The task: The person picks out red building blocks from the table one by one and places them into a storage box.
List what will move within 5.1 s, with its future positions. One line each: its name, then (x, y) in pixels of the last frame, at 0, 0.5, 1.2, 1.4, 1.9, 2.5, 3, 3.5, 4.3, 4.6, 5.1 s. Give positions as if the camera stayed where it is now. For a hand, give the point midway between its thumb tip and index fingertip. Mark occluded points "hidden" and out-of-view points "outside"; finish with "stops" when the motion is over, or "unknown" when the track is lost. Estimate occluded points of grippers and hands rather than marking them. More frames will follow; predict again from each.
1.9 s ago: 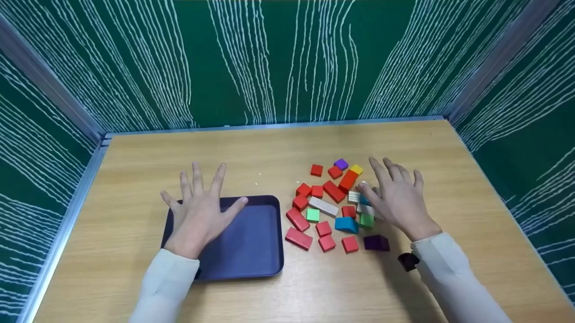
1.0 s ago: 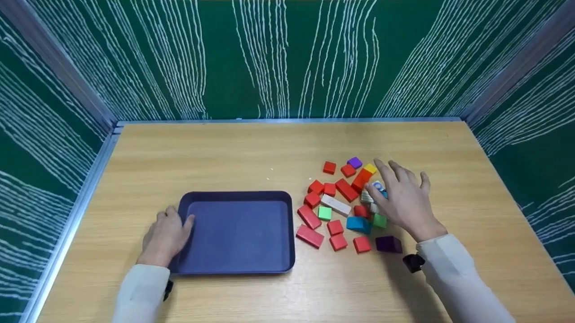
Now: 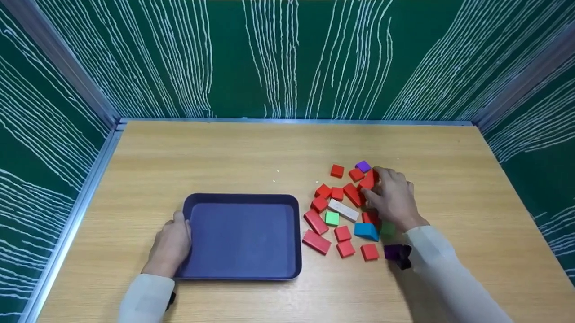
long red block: (368, 180) (308, 193) (285, 217) stops
small red cube: (323, 192) (323, 192) (323, 192) (323, 192) (323, 192) (323, 191) (324, 189) (303, 190) (268, 211) stops
right hand: (378, 178) (320, 191) (294, 213) (294, 213) (326, 187) (334, 191) (336, 188) (316, 189) (280, 208) (281, 207) (322, 191)

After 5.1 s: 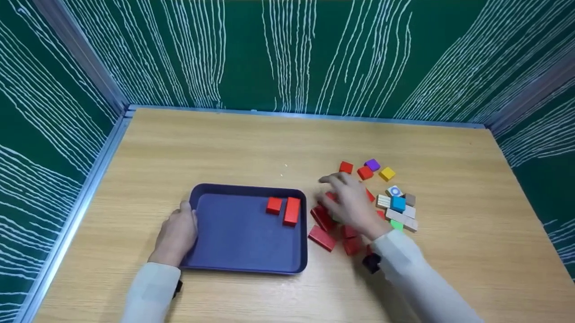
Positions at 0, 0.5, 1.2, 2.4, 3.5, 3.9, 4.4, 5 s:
small red cube: hidden (326, 200) (323, 193) (273, 219) stops
long red block: (363, 192) (363, 192) (363, 192) (363, 192) (363, 192) (361, 190) (356, 189) (289, 229)
right hand: (330, 187) (339, 195) (334, 191) (285, 219) (373, 184) (376, 191) (369, 189) (302, 227)

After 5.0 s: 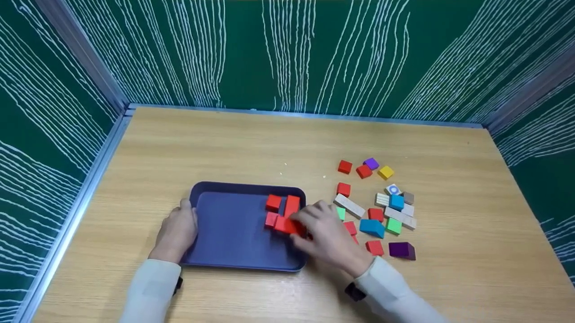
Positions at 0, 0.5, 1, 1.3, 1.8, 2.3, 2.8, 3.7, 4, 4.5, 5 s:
long red block: (288, 226) (280, 239) stops
long red block: (321, 214) (321, 214) (321, 214) (321, 214) (321, 214) (319, 213) (303, 216) (275, 252) stops
right hand: (301, 224) (294, 236) (295, 231) (316, 215) (337, 205) (331, 210) (312, 214) (283, 251) (284, 249) (323, 226) (331, 233)

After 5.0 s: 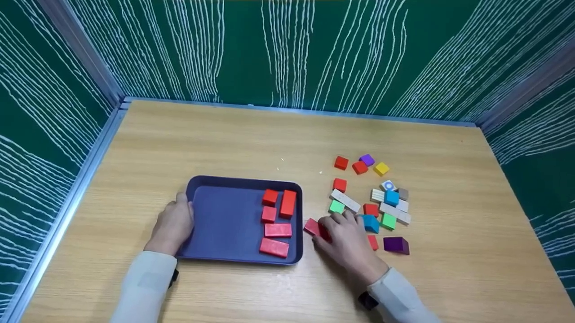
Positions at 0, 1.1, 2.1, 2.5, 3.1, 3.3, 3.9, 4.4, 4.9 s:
long red block: (316, 229) (243, 234) (244, 243) stops
small red cube: (344, 224) (344, 224) (344, 222) (344, 222) (335, 215) (314, 209) (251, 225) stops
right hand: (327, 228) (257, 231) (305, 212) (349, 216) (341, 210) (320, 203) (259, 221) (260, 222) (344, 199)

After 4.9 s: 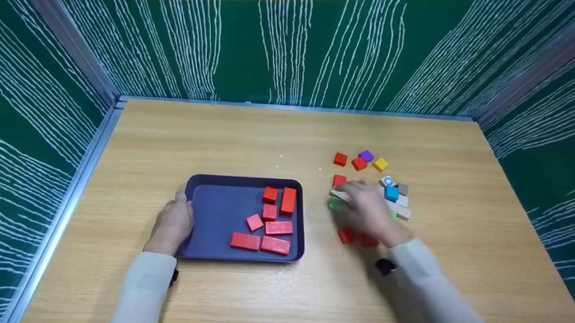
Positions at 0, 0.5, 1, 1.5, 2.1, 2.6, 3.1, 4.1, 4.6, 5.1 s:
small red cube: (370, 205) (370, 205) (371, 201) (303, 188) (256, 199) (256, 203) stops
small red cube: (340, 180) (340, 180) (340, 180) (340, 180) (340, 180) (340, 180) (340, 180) (339, 181) (327, 173) (255, 182)
right hand: (345, 196) (382, 200) (380, 200) (316, 187) (266, 196) (266, 201) (279, 187) (352, 180) (338, 174) (268, 180)

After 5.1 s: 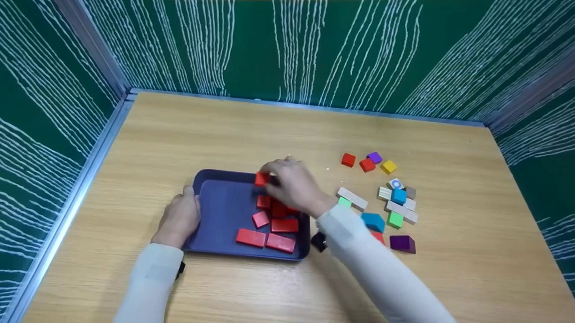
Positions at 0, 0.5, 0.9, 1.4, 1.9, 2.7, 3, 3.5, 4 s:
small red cube: (261, 179) (248, 198) stops
small red cube: (367, 165) (367, 165) (367, 165) (367, 165) (368, 164) (348, 160) (296, 170) (240, 202) (242, 216)
right hand: (275, 177) (263, 197) (264, 197) (317, 164) (377, 162) (359, 162) (310, 172) (257, 203) (258, 217)

